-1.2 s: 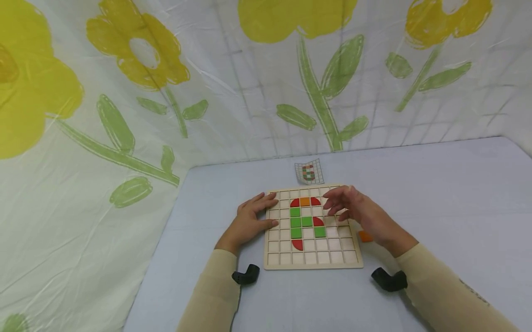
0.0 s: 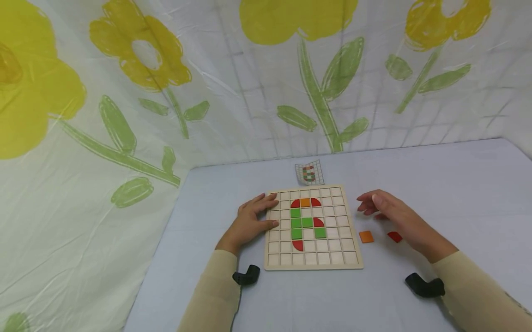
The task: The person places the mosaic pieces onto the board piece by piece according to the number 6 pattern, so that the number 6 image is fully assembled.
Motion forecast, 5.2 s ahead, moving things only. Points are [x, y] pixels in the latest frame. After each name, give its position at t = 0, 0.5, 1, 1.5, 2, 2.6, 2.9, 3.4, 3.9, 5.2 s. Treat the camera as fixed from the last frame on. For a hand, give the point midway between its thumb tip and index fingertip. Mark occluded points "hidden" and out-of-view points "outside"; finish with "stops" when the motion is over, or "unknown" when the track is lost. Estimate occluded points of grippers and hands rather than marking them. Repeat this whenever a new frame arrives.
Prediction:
orange square mosaic tile: [367, 237] [367, 237] [367, 237] [365, 235] [365, 232] [364, 228] [364, 228] [363, 227] [362, 227] [353, 228]
right hand: [362, 199] [360, 212] [357, 233] [359, 235] [359, 232] [359, 228] [360, 226] [358, 224] [357, 224] [349, 224]

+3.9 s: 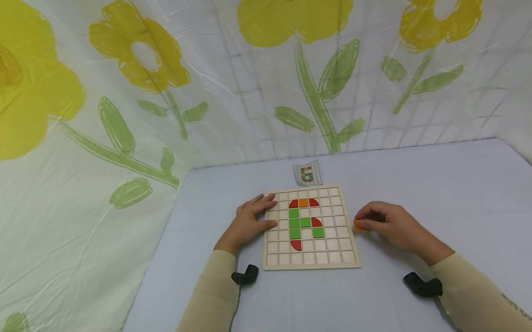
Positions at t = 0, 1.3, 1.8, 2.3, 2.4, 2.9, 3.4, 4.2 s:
orange square mosaic tile: [359, 226] [350, 226] [348, 226] [336, 225] [332, 224] [314, 223] [308, 234] [307, 244]
right hand: [354, 223] [346, 223] [345, 225] [333, 224] [329, 223] [311, 222] [305, 232] [304, 243]

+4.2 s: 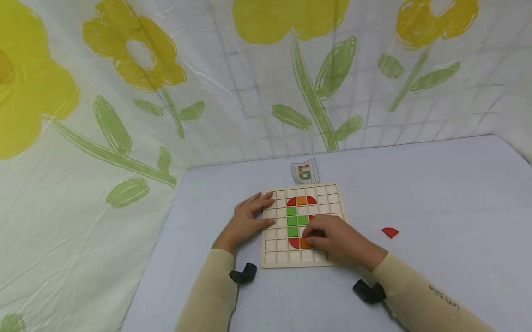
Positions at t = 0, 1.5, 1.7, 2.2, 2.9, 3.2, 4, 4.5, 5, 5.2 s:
right hand: [301, 241] [309, 217] [312, 213] [317, 206] [338, 185] [348, 181] [370, 200] [373, 215] [380, 227] [382, 231]

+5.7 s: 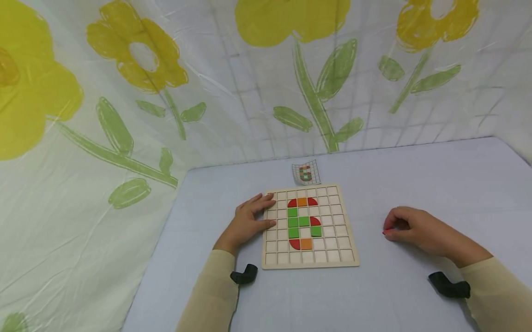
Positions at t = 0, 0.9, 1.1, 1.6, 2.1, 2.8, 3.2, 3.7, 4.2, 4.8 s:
red quarter-circle mosaic tile: [387, 231] [381, 225] [382, 224] [383, 222] [380, 225] [376, 224] [369, 227] [363, 231] [358, 234] [350, 233]
right hand: [382, 234] [375, 228] [377, 227] [378, 224] [376, 223] [372, 223] [367, 227] [361, 232] [359, 234] [349, 232]

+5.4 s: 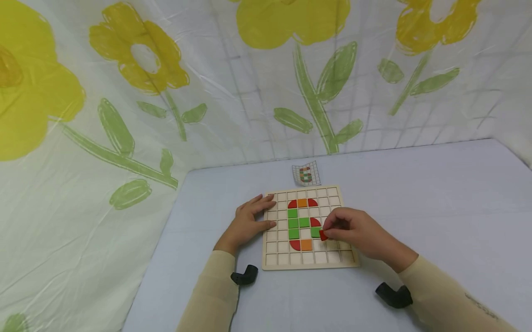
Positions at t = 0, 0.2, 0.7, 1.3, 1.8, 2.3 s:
red quarter-circle mosaic tile: [324, 235] [319, 235] [317, 244] stops
right hand: [322, 233] [316, 233] [315, 240] [315, 237] [314, 234] [324, 220]

